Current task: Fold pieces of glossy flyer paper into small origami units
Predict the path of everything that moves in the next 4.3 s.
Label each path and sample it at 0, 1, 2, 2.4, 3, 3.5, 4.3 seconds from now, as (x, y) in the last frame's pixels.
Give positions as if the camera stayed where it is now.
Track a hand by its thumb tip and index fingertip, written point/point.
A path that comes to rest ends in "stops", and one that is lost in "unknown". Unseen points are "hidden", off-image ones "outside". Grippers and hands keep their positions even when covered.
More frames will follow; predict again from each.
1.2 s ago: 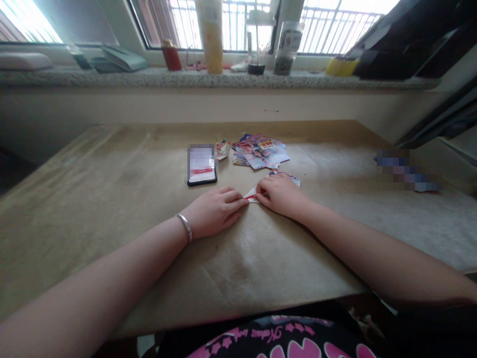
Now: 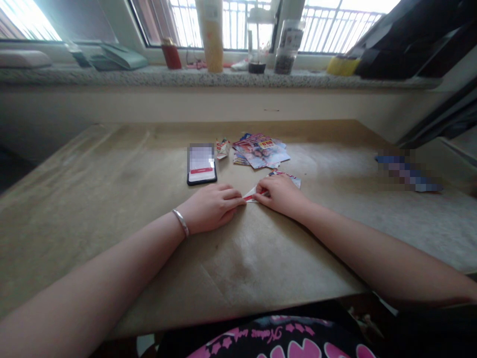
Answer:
right hand: (254, 196)/(259, 197) (256, 196)/(261, 198) (257, 197)/(256, 196) (258, 197)/(258, 196) (257, 201)/(250, 203) (265, 202)/(258, 205) (268, 199)/(260, 202)

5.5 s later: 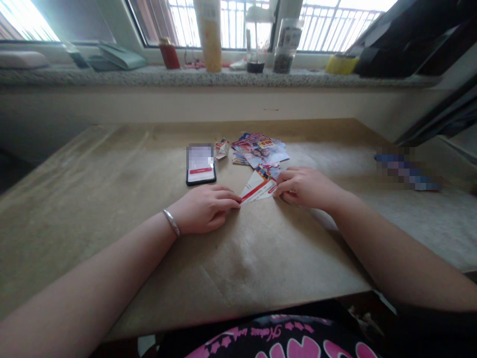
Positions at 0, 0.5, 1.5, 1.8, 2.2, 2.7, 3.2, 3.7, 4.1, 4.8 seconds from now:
glossy flyer square with a white, red-edged back: (262, 185) (263, 185) (263, 186) (263, 185) (256, 187) (252, 189) (250, 190) (251, 194) (252, 196) (253, 199)
left hand: (225, 213)/(243, 211) (221, 213)/(238, 213) (221, 213)/(236, 215) (221, 214)/(236, 214) (228, 210)/(232, 212) (225, 212)/(245, 201) (235, 213)/(248, 208) (236, 214)/(246, 205) (247, 215)/(252, 208) (241, 204)/(240, 186)
right hand: (284, 192)/(276, 199) (291, 190)/(281, 197) (297, 188)/(289, 196) (295, 184)/(289, 191) (272, 193)/(266, 185) (270, 190)/(261, 184) (276, 183)/(268, 184) (269, 199)/(269, 196) (266, 193)/(257, 188) (268, 198)/(252, 193)

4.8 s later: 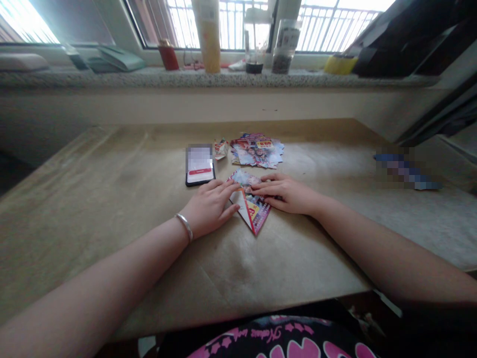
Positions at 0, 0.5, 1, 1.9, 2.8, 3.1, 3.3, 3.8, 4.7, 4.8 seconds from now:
glossy flyer square with a white, red-edged back: (251, 200) (251, 200) (249, 199) (247, 198) (248, 185) (245, 184) stops
left hand: (239, 205)/(239, 187) (237, 205)/(236, 180) (230, 202)/(236, 202) (220, 201)/(226, 197) (228, 198)/(217, 199) (230, 193)/(219, 192) (229, 194)/(219, 191) (218, 194)/(217, 193) (216, 193)/(218, 192) (217, 195)/(222, 195)
right hand: (266, 199)/(250, 194) (266, 199)/(250, 196) (267, 196)/(256, 192) (271, 202)/(260, 198) (270, 190)/(278, 197) (258, 193)/(272, 194) (259, 194)/(272, 194) (270, 194)/(276, 193) (271, 194)/(272, 196) (271, 196)/(271, 200)

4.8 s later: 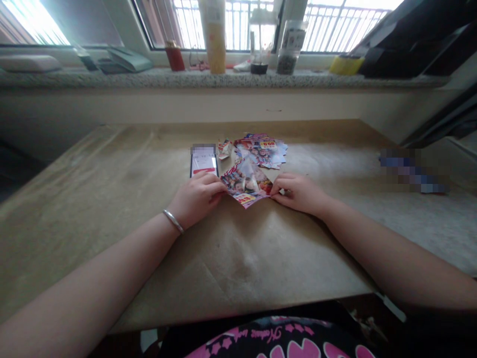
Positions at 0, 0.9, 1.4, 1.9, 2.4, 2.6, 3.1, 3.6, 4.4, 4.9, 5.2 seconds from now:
glossy flyer square with a white, red-edged back: (247, 183) (245, 191) (245, 190) (244, 188) (241, 188) stops
left hand: (222, 193)/(226, 194) (233, 211)/(241, 207) (233, 213)/(241, 210) (240, 214)/(237, 209) (236, 200)/(233, 208) (235, 198)/(230, 203) (231, 198)/(223, 201) (228, 196)/(223, 197) (227, 194)/(222, 196) (226, 193)/(223, 194) (228, 200)/(223, 202)
right hand: (274, 195)/(274, 199) (268, 204)/(260, 202) (269, 203)/(266, 207) (268, 200)/(264, 204) (264, 205)/(261, 208) (267, 200)/(264, 204) (266, 200)/(257, 198) (262, 201)/(252, 199) (258, 201)/(246, 200) stops

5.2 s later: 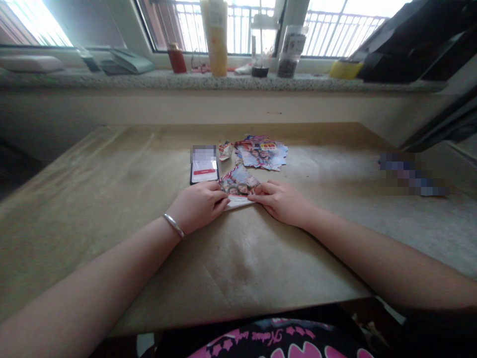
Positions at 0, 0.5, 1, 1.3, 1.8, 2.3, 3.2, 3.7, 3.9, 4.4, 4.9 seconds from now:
left hand: (229, 201)/(224, 203) (233, 207)/(229, 202) (234, 206)/(230, 201) (235, 206)/(230, 202) (240, 209)/(242, 198) (243, 210)/(247, 197) (246, 216)/(254, 196) (247, 217)/(254, 198) (248, 219)/(255, 199) (247, 221)/(254, 202) (247, 221)/(253, 202)
right hand: (259, 201)/(247, 199) (262, 196)/(250, 196) (262, 197)/(252, 196) (263, 196)/(251, 196) (263, 195)/(255, 193) (264, 195)/(259, 197) (267, 197)/(261, 197) (266, 199)/(261, 201) (266, 199)/(259, 200) (267, 201)/(258, 202) (276, 198)/(267, 200)

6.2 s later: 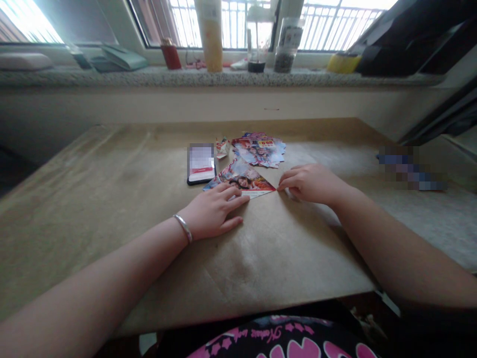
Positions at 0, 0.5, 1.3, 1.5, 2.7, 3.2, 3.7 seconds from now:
left hand: (244, 220)/(249, 200) (245, 218)/(251, 198) (245, 214)/(251, 201) (241, 211)/(249, 202) (212, 205)/(232, 211) (211, 203)/(224, 214) (206, 204)/(219, 215)
right hand: (291, 187)/(280, 192) (280, 191)/(270, 195) (269, 197)/(256, 199) (270, 197)/(257, 199) (270, 196)/(257, 200) (273, 193)/(261, 199) (281, 188)/(270, 195)

